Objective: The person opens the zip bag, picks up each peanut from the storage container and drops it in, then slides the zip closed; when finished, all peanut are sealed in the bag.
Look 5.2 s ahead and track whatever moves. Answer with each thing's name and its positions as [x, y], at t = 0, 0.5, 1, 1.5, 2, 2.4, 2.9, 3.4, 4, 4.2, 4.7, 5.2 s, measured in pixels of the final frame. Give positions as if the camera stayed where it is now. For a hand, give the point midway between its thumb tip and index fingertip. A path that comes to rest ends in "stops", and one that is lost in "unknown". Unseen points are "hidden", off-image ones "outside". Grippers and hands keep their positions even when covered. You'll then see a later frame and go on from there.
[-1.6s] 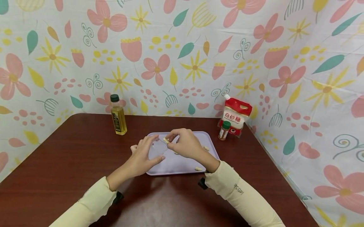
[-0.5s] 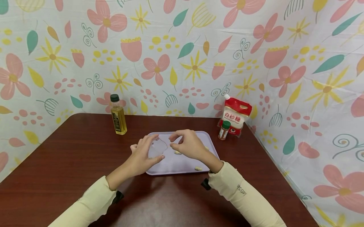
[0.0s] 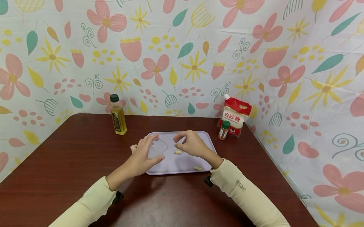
peanut in shell: [179, 152] [179, 152] [179, 152] [177, 152] [178, 152] [178, 151] [176, 148] [174, 143] [171, 139] [169, 139] [164, 150] hidden
right hand: [180, 144] [181, 147] [181, 149] [182, 153] [184, 153] [184, 153] [180, 148] [179, 145] [178, 141] [176, 141] [171, 143] [176, 142]

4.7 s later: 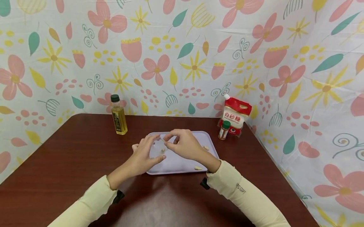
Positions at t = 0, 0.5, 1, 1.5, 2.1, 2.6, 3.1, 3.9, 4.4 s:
peanut in shell: hidden hidden [183, 150] [183, 150] [183, 150] [183, 150] [183, 149] [179, 145] [174, 143]
right hand: [171, 142] [176, 142] [181, 142] [186, 143] [188, 145] [189, 148] [189, 150] [183, 146] [178, 144]

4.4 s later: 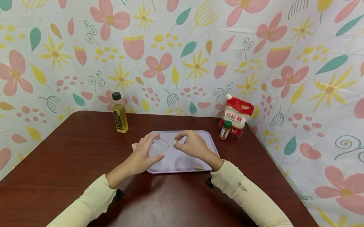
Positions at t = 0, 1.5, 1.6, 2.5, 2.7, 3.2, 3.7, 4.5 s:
right hand: [180, 143] [173, 141] [174, 140] [185, 142] [186, 143] [186, 145] [187, 147] [185, 143]

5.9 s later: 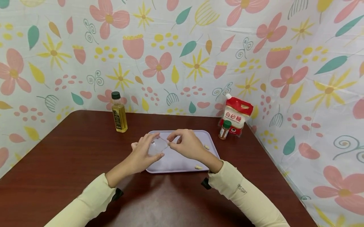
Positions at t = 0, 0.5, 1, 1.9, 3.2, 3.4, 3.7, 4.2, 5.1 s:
peanut in shell: [198, 167] [198, 167] [198, 167] [198, 166] [179, 147] [175, 145] [170, 141] [163, 139] hidden
right hand: [174, 143] [184, 150] [195, 157] [201, 166] [185, 149] [181, 146] [177, 143] [169, 140] [176, 134]

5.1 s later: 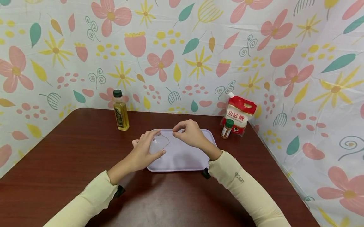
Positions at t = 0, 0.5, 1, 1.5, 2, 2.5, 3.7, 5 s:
peanut in shell: [185, 131] [185, 131] [185, 131] [184, 131] [185, 131] [185, 131] [177, 129] hidden
right hand: [178, 133] [186, 130] [189, 130] [190, 131] [191, 132] [191, 132] [184, 131] [169, 135]

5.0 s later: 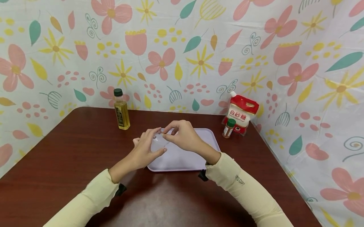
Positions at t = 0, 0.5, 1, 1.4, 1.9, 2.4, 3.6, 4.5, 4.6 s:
peanut in shell: hidden hidden hidden hidden [208, 145] [208, 145] [208, 144] [186, 136] [182, 135]
right hand: [170, 135] [174, 138] [184, 141] [197, 145] [211, 145] [216, 144] [214, 145] [192, 138] [189, 138]

